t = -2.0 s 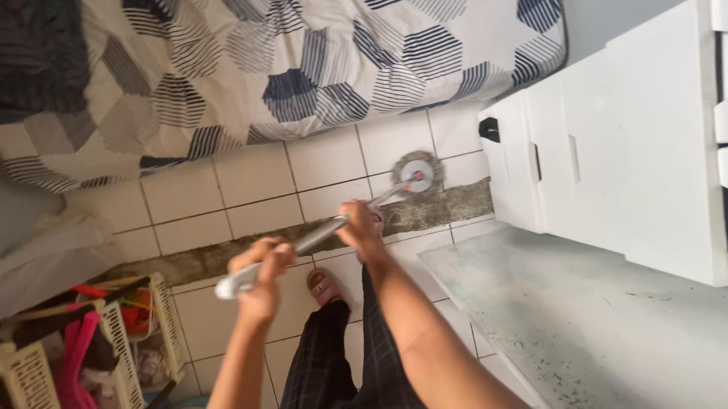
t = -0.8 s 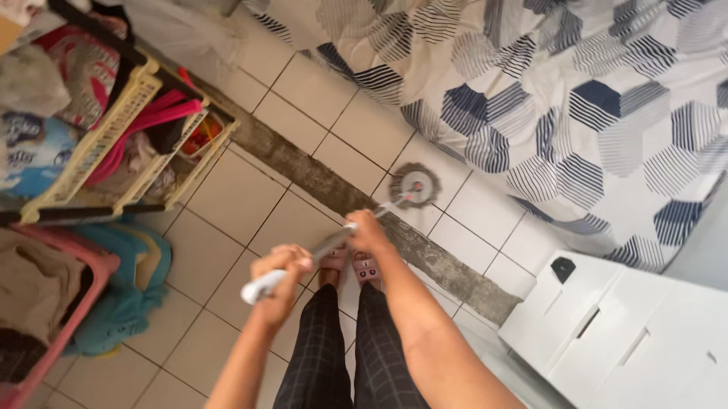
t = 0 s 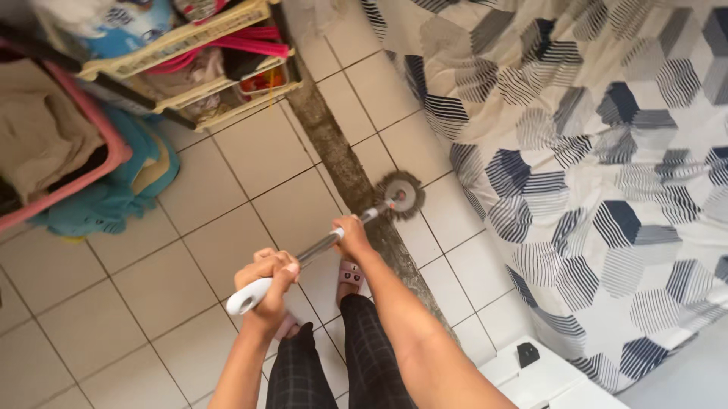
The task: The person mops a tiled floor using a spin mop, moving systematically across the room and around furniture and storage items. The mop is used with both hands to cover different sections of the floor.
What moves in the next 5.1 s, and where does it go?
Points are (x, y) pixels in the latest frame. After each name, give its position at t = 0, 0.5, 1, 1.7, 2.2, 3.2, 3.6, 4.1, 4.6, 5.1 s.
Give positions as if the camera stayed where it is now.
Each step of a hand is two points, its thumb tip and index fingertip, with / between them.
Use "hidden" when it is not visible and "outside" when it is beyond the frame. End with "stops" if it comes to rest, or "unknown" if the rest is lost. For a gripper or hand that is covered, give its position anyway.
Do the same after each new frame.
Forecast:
spin mop with metal pole and round grey head: (337, 235) (129, 344) (201, 329) (170, 402) outside outside outside outside outside outside
left hand: (295, 266)/(279, 288) outside outside outside outside outside outside outside outside outside
right hand: (332, 235)/(337, 231) (162, 330)/(164, 323) (238, 307)/(238, 302) (213, 369)/(213, 362) outside outside outside outside outside outside

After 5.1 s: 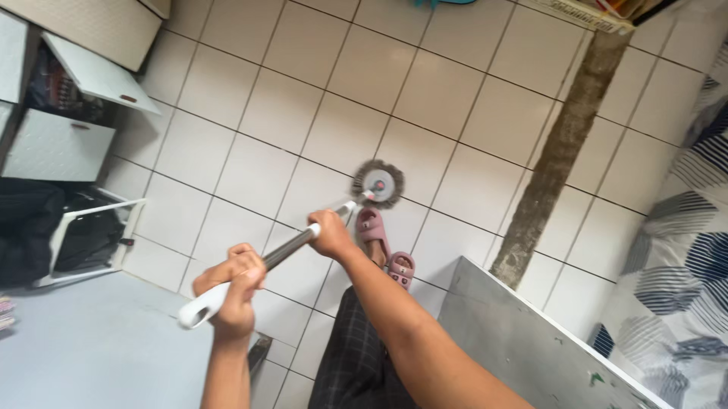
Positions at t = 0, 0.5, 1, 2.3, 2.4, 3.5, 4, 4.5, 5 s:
spin mop with metal pole and round grey head: (312, 232) (376, 225) (359, 204) (367, 247) (408, 259) (332, 267) (294, 273) (345, 280) (308, 283)
left hand: (250, 269)/(239, 292) (325, 261)/(323, 280) (311, 237)/(307, 253) (320, 272)/(314, 287) (371, 282)/(364, 293) (275, 309)/(260, 326) (222, 316)/(213, 338) (287, 318)/(278, 330) (239, 312)/(223, 337)
right hand: (308, 233)/(313, 229) (370, 229)/(373, 220) (348, 207)/(362, 205) (351, 245)/(362, 244) (385, 252)/(398, 257) (324, 260)/(333, 259) (301, 262)/(306, 260) (354, 274)/(359, 271) (313, 270)/(317, 268)

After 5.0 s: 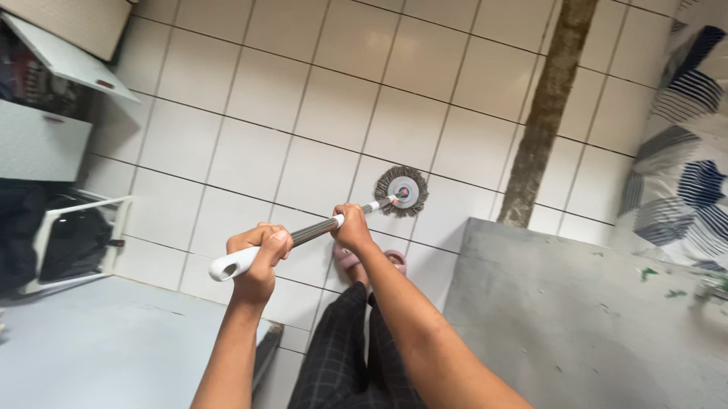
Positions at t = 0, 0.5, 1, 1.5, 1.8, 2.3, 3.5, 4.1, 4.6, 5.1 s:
spin mop with metal pole and round grey head: (336, 222) (429, 244) (408, 267) (400, 265) (441, 263) (351, 261) (231, 284) (216, 322) (250, 366) (251, 398)
left hand: (280, 233)/(266, 261) (410, 273)/(399, 295) (381, 299)/(377, 322) (370, 307)/(366, 331) (420, 302)/(417, 316) (314, 314)/(312, 334) (159, 369)/(165, 391) (114, 395)/(125, 404) outside outside
right hand: (332, 224)/(337, 220) (416, 245)/(420, 242) (395, 262)/(400, 258) (387, 257)/(390, 255) (425, 258)/(431, 253) (349, 253)/(352, 248) (252, 275)/(253, 269) (238, 306)/(244, 300) (271, 347)/(271, 339) (280, 370)/(274, 358)

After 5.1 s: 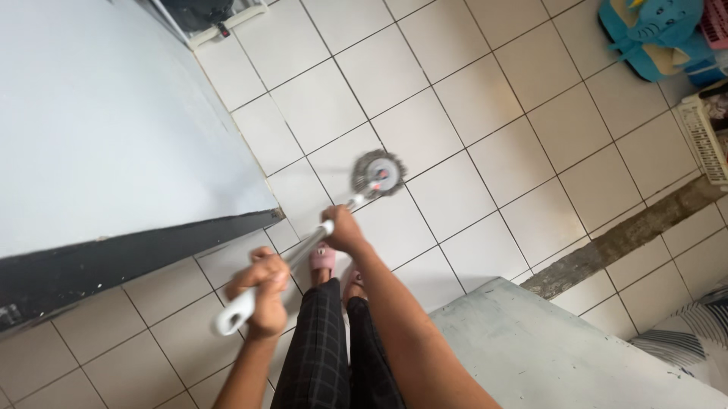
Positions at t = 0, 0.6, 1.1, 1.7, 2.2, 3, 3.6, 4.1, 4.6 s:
spin mop with metal pole and round grey head: (325, 228) (313, 235) (271, 255) (282, 265) (319, 301) (276, 320) (286, 381) (250, 406) (150, 408)
left hand: (277, 273)/(276, 285) (268, 285)/(267, 307) (208, 317)/(212, 332) (218, 341)/(215, 359) (248, 345)/(241, 366) (197, 377)/(176, 400) outside outside outside
right hand: (323, 237)/(327, 223) (317, 240)/(320, 229) (276, 255)/(278, 246) (285, 260)/(289, 255) (317, 287)/(325, 283) (278, 295)/(285, 294) (287, 356)/(296, 349) (261, 369)/(267, 365) (173, 365)/(180, 363)

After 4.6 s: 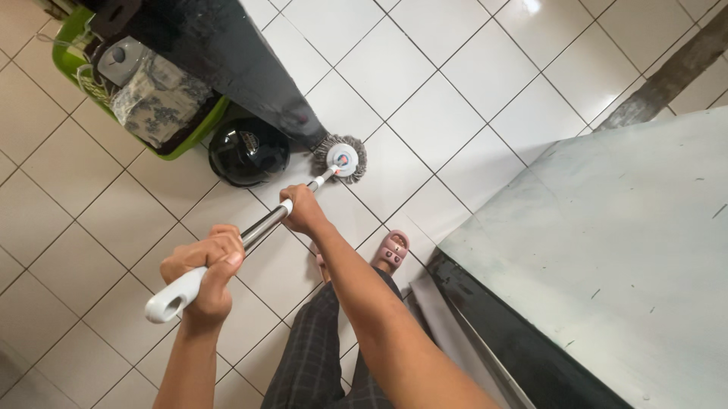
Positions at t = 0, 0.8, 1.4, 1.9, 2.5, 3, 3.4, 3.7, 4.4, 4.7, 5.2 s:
spin mop with metal pole and round grey head: (284, 207) (246, 246) (295, 322) (335, 340) outside outside outside outside outside outside outside
left hand: (228, 259)/(209, 284) (164, 294)/(152, 321) outside outside outside outside outside outside outside outside outside
right hand: (280, 213)/(286, 209) (256, 238)/(259, 234) (298, 306)/(296, 300) (335, 318)/(341, 313) outside outside outside outside outside outside outside

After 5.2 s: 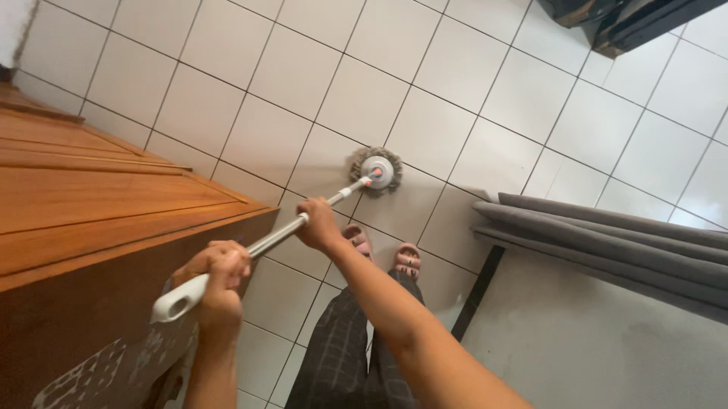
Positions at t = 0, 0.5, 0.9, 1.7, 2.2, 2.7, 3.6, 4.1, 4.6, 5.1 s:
spin mop with metal pole and round grey head: (301, 219) (407, 271) (325, 277) (387, 294) (311, 312) (350, 338) outside (201, 405) outside outside
left hand: (232, 258)/(231, 283) (374, 306)/(362, 321) (284, 348)/(274, 372) (362, 361)/(347, 379) outside outside outside outside outside outside
right hand: (298, 222)/(303, 222) (393, 260)/(401, 261) (321, 270)/(326, 267) (377, 280)/(380, 278) (305, 301)/(310, 296) (352, 319)/(354, 316) (215, 400)/(219, 398) (232, 371)/(231, 365) (222, 385)/(219, 381) (318, 372)/(320, 369)

